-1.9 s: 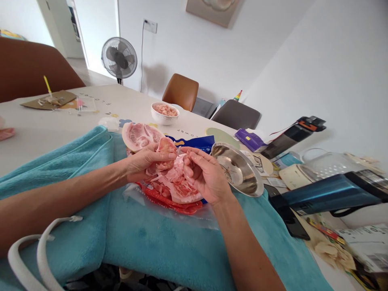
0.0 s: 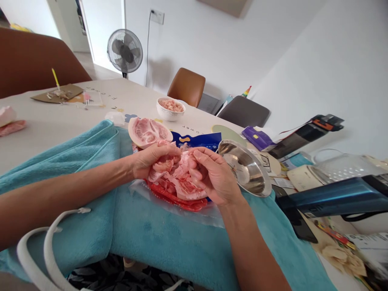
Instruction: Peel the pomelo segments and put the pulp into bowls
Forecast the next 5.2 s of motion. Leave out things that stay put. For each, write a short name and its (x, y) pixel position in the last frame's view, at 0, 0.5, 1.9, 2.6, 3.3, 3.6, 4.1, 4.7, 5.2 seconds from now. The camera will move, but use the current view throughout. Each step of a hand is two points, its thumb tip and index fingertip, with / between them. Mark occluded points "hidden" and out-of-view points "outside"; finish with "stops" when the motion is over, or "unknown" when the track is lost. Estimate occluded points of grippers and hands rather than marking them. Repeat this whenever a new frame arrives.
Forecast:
left hand: (183, 152)/(173, 156) (177, 160)/(187, 154) (184, 160)/(188, 145) (179, 155)/(189, 143) (182, 156)/(183, 153) (183, 157)/(183, 153) (187, 159)/(187, 156) (187, 159)/(186, 157) (181, 164)/(182, 162)
right hand: (193, 151)/(193, 155) (242, 151)/(242, 153) (174, 160)/(179, 154) (185, 160)/(183, 151) (187, 156)/(187, 156) (178, 162)/(182, 157) (181, 164)/(182, 167) (180, 165)/(182, 157) (182, 165)/(183, 159)

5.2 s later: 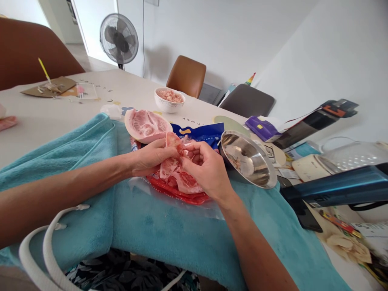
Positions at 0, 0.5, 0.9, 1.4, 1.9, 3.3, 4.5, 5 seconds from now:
torn pink pomelo piece: (178, 164) (178, 165) (178, 163) (183, 163) (184, 163) (176, 162) (186, 163) (188, 165)
left hand: (182, 157)/(183, 155) (182, 161)/(187, 154) (181, 159)/(185, 153) (180, 153)/(191, 147) (172, 160)/(186, 149) (185, 157)/(188, 147) (180, 150)/(186, 140) (182, 152)/(187, 141)
right hand: (183, 158)/(183, 152) (184, 158)/(188, 161) (188, 154)/(193, 157) (268, 130)/(267, 126) (235, 137)/(229, 136) (187, 158)/(185, 159) (236, 143)/(237, 139) (264, 149)/(256, 148)

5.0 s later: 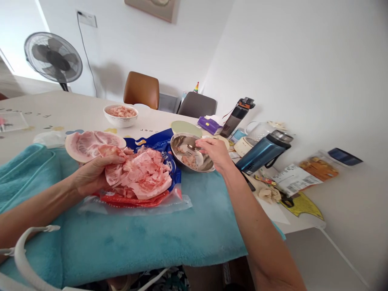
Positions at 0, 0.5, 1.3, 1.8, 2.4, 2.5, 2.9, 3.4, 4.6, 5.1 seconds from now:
torn pink pomelo piece: (138, 171) (140, 171) (131, 170) (129, 173) (130, 172) (130, 171) (133, 171) (137, 172) (132, 172) (129, 171)
left hand: (130, 162)/(133, 151) (128, 160)/(132, 150) (134, 166)/(135, 153) (132, 166)/(131, 162) (130, 164)/(135, 156) (130, 165)/(137, 156) (131, 164)/(136, 155) (126, 164)/(134, 155) (129, 174)/(139, 160) (131, 170)/(138, 159)
right hand: (197, 142)/(195, 142) (197, 140)/(196, 141) (137, 168)/(133, 167) (134, 168)/(133, 167) (137, 160)/(139, 158) (140, 158)/(141, 156) (145, 153)/(145, 154) (192, 136)/(193, 137) (137, 174)/(137, 178) (132, 169)/(134, 170)

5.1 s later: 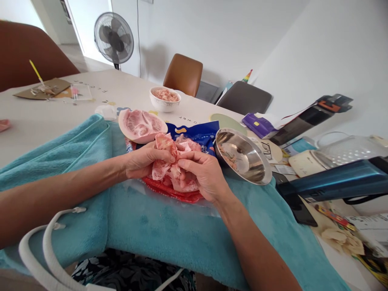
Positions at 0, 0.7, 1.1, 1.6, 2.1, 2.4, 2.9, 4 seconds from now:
left hand: (177, 161)/(185, 150) (181, 162)/(187, 153) (182, 159)/(188, 151) (180, 161)/(183, 150) (178, 153)/(183, 145) (178, 155)/(182, 144) (178, 156)/(182, 141) (179, 162)/(182, 147)
right hand: (178, 161)/(179, 162) (180, 163)/(180, 163) (182, 155)/(182, 158) (180, 160)/(180, 162) (223, 143)/(225, 142) (254, 146)/(252, 148) (247, 138)/(245, 130) (178, 165)/(174, 162)

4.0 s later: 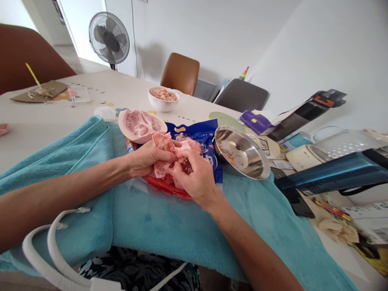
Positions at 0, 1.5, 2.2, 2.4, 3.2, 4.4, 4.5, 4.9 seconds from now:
torn pink pomelo piece: (173, 158) (181, 162) (183, 161) (182, 161) (175, 160) (179, 159) (179, 160) (174, 159)
left hand: (180, 160)/(182, 145) (172, 151)/(180, 144) (176, 154)/(180, 148) (177, 152)/(185, 143) (181, 149)/(180, 145) (179, 148)/(182, 145) (178, 148)/(180, 144) (178, 144)/(179, 143)
right hand: (179, 163)/(175, 160) (224, 146)/(222, 143) (249, 144)/(247, 148) (258, 137)/(251, 140) (183, 155)/(179, 160) (186, 152)/(188, 156) (189, 148)/(188, 151) (183, 155)/(179, 153)

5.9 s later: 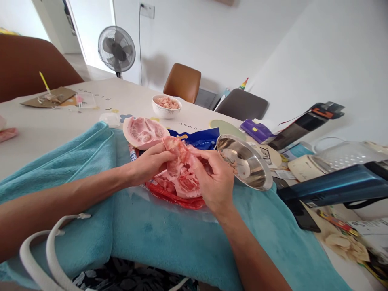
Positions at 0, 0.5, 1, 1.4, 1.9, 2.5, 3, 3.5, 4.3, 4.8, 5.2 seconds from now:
torn pink pomelo piece: (182, 166) (182, 168) (182, 169) (180, 170) (187, 170) (191, 169) (191, 170) (184, 169) stops
left hand: (180, 157)/(179, 158) (185, 162)/(184, 155) (181, 166)/(180, 170) (182, 168)/(177, 171) (182, 169)/(178, 172) (181, 163)/(181, 163) (182, 163)/(187, 158) (186, 167)/(192, 164) (184, 167)/(189, 159) (187, 167)/(191, 158) (184, 169)/(190, 162)
right hand: (195, 158)/(189, 156) (187, 158)/(180, 147) (187, 157)/(182, 155) (191, 155)/(185, 160) (196, 152)/(196, 154) (250, 145)/(249, 140) (217, 151)/(210, 149) (189, 161)/(185, 162) (197, 161)/(199, 164) (189, 160)/(194, 160) (192, 161)/(193, 159)

